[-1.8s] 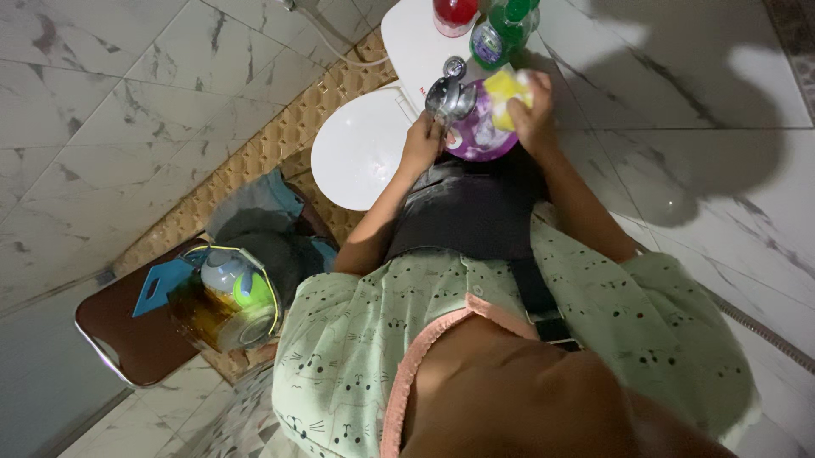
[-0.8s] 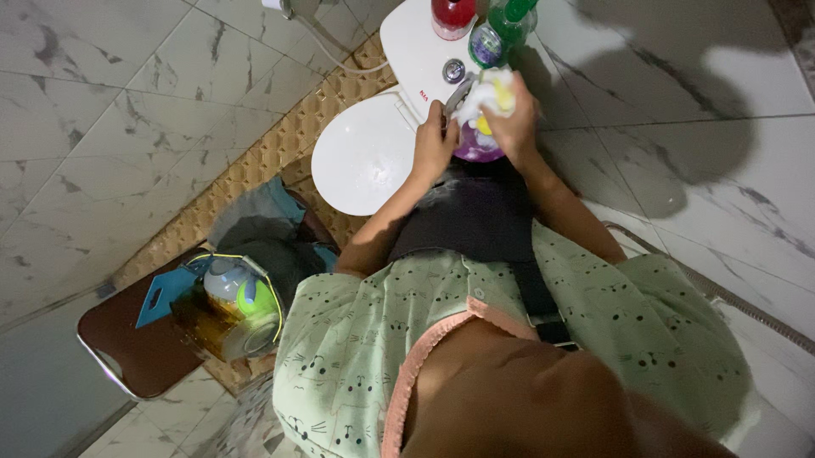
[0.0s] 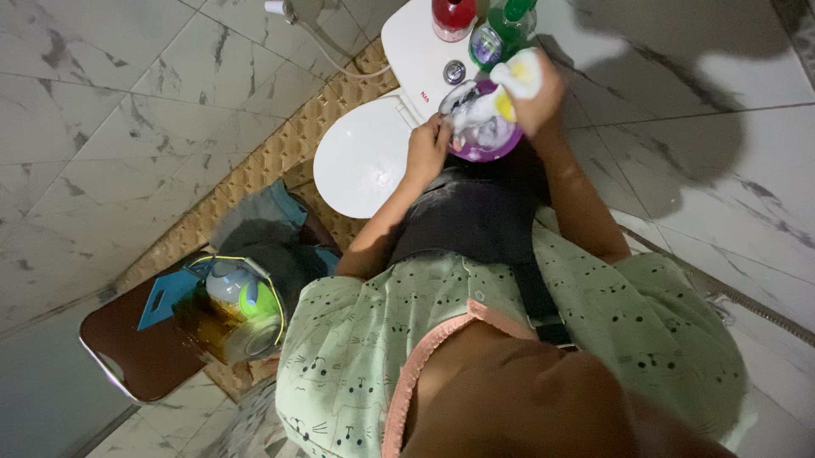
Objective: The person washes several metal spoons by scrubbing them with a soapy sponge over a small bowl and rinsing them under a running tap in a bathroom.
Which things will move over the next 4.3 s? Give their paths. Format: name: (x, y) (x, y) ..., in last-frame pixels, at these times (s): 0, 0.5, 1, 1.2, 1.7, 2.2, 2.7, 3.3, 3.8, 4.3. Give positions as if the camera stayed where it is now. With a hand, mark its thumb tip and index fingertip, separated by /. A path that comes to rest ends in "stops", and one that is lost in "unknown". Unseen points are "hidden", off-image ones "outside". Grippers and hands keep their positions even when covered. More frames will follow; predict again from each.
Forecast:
yellow sponge: (517, 81) (477, 129) (531, 83) (468, 125) (492, 98) (480, 113) (480, 121) (518, 92) (515, 96) (482, 140)
bunch of metal spoons: (463, 112) (470, 111) (460, 120) (454, 116) (461, 130) (459, 134) (476, 157) (466, 120) (463, 123) (467, 116)
left hand: (447, 123)/(450, 130) (456, 123)/(458, 115) (439, 125)/(442, 139) (451, 125)/(446, 140) (442, 132)/(444, 156) (452, 141)/(453, 157) (450, 158)/(452, 167) (446, 144)/(448, 154) (445, 143)/(443, 148) (459, 140)/(459, 152)
right hand: (496, 84)/(503, 74) (477, 135)/(469, 103) (524, 82)/(529, 62) (476, 128)/(473, 102) (487, 114)/(496, 70) (485, 125)/(480, 91) (472, 130)/(472, 120) (503, 83)/(511, 69) (498, 96)/(511, 73) (475, 134)/(472, 123)

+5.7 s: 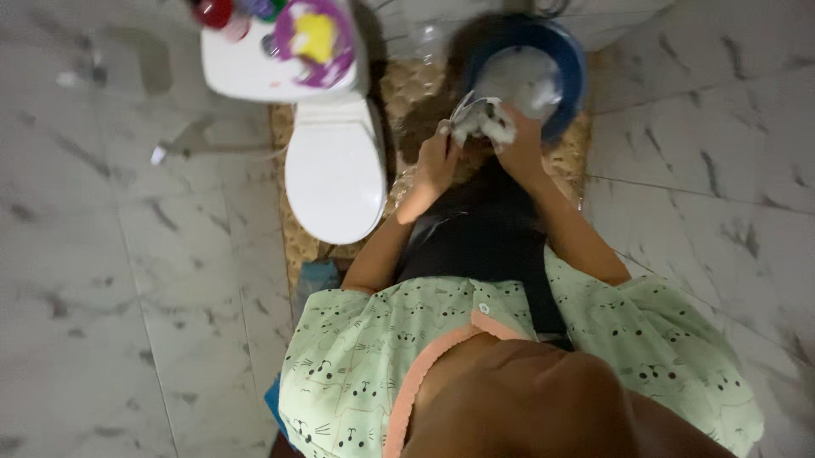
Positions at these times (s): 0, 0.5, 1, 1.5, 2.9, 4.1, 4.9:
bunch of metal spoons: (470, 117) (555, 65) (563, 42) (547, 51) (575, 34) (542, 48) (540, 47)
left hand: (455, 137)/(452, 130) (552, 85)/(547, 90) (565, 62)/(561, 70) (559, 63)/(561, 73) (596, 34)/(591, 31) (546, 60)/(547, 63) (550, 64)/(547, 62)
right hand: (490, 126)/(494, 109) outside outside (563, 38)/(548, 32) (583, 11)/(572, 13) (565, 22)/(559, 22) (540, 3)/(534, 24)

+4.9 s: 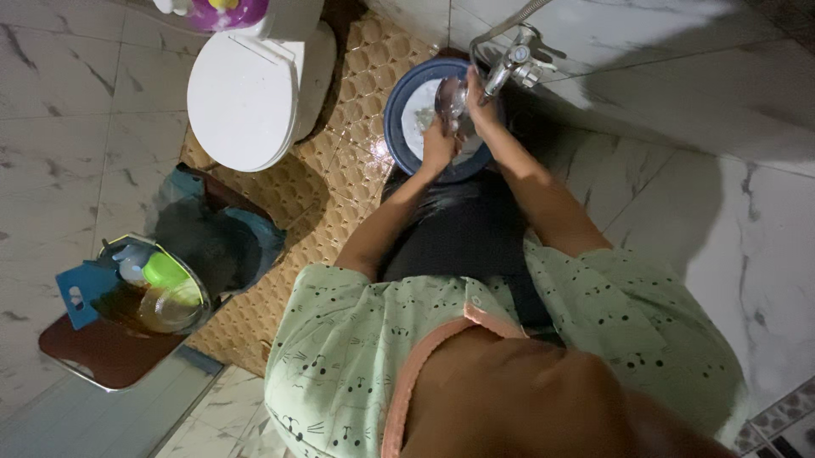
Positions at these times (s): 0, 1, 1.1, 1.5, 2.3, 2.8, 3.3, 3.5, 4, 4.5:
bunch of metal spoons: (452, 104) (479, 122) (485, 124) (468, 124) (459, 107) (461, 111) (470, 116) (475, 125) (485, 122) (461, 118)
left hand: (454, 125)/(454, 121) (480, 98)/(473, 126) (482, 101)/(480, 123) (471, 136)/(471, 140) (455, 118)/(455, 113) (459, 124)/(461, 116) (466, 115)/(476, 133) (476, 122)/(482, 141) (492, 142)/(485, 125) (478, 131)/(479, 140)
right hand: (466, 66)/(460, 80) (488, 107)/(489, 99) (492, 105)/(495, 99) (470, 100)/(474, 100) (487, 110)/(483, 89) (464, 97)/(469, 94) (481, 111)/(479, 88) (478, 107)/(479, 101) (493, 102)/(489, 96) (465, 93)/(469, 94)

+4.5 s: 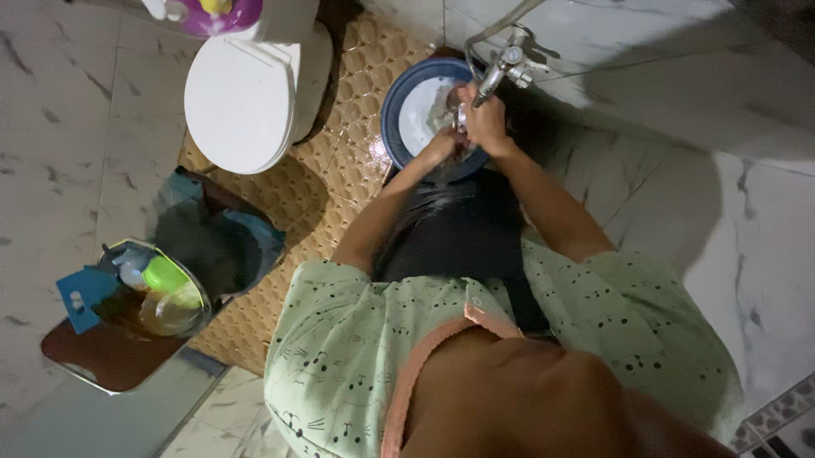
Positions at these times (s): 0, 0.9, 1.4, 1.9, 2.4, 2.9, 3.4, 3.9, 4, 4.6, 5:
bunch of metal spoons: (457, 117) (472, 116) (466, 115) (453, 124) (367, 173) (208, 275) (133, 281) (139, 255) (150, 251) (136, 269) hidden
left hand: (474, 131)/(476, 139) (487, 118)/(486, 119) (486, 106)/(481, 118) (457, 123)/(458, 114) (365, 172)/(358, 165) (198, 262)/(202, 249) (180, 301)/(182, 295) (122, 286)/(111, 304) (117, 286)/(106, 307) (109, 289)/(105, 308) (123, 288)/(103, 301)
right hand: (461, 93)/(465, 93) (493, 103)/(495, 96) (530, 96)/(549, 69) (487, 125)/(504, 97) (381, 170)/(366, 163) (230, 271)/(229, 273) (152, 266)/(147, 264) (154, 240)/(142, 241) (165, 235)/(157, 237) (156, 265)/(141, 263) (139, 260)/(116, 267)

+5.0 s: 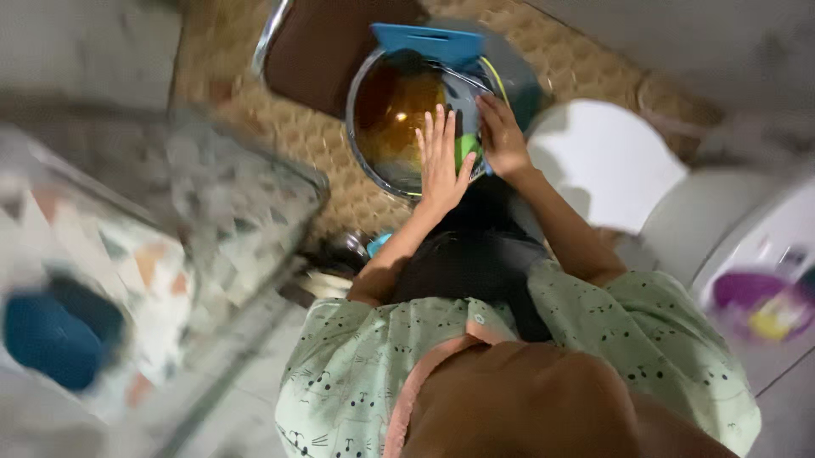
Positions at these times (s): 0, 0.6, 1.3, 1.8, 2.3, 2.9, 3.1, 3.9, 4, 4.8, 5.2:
bunch of metal spoons: hidden hidden hidden hidden hidden (566, 324) (580, 344) (636, 416) (635, 422) (676, 418) (652, 448)
left hand: (473, 151)/(451, 112) (546, 285)/(571, 257) (554, 353)/(584, 350) (557, 321)/(585, 318) (555, 308)/(581, 301) (559, 324)/(582, 316) (577, 347)/(596, 338) (659, 426)/(653, 427) (633, 427)/(634, 422) (678, 435)/(672, 432) (645, 447)/(624, 441)
right hand: (486, 130)/(479, 100) (568, 291)/(591, 286) (542, 356)/(552, 368) (551, 334)/(541, 340) (556, 294)/(555, 297) (555, 321)/(544, 313) (559, 341)/(558, 339) (594, 414)/(590, 406) (607, 431)/(605, 424) (620, 448)/(624, 445) (614, 447)/(612, 447)

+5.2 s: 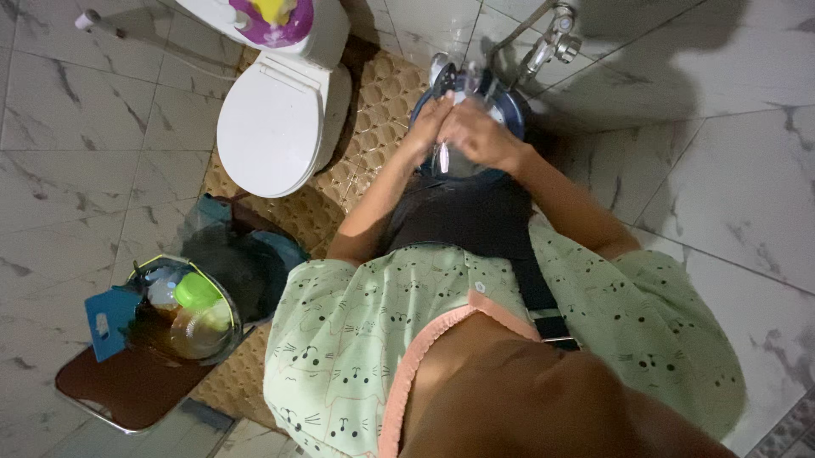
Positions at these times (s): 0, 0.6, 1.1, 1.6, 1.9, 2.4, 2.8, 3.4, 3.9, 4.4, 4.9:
bunch of metal spoons: (448, 87) (447, 85) (465, 89) (467, 92) (457, 99) (469, 110) (476, 118) (501, 114) (492, 109) (483, 111) (501, 129)
chrome tap handle: (567, 47) (567, 47) (567, 47) (567, 47) (567, 47) (567, 47) (567, 47) (569, 58) (555, 70) stops
left hand: (454, 93)/(463, 111) (458, 104)/(453, 100) (467, 104)/(462, 93) (474, 120)/(459, 91) (468, 120)/(451, 99) (477, 133)/(463, 114) (467, 139)/(463, 141) (495, 131)/(501, 130) (498, 123)/(498, 130) (483, 133)/(485, 141) (502, 128)/(507, 143)
right hand: (448, 136)/(447, 139) (460, 163)/(447, 156) (530, 82)/(504, 62) (478, 97)/(489, 79) (485, 106)/(487, 79) (474, 99)/(478, 76) (496, 94)/(499, 81) (576, 56)/(578, 69) (507, 114)/(514, 96) (492, 103)/(493, 81) (503, 105)/(500, 103)

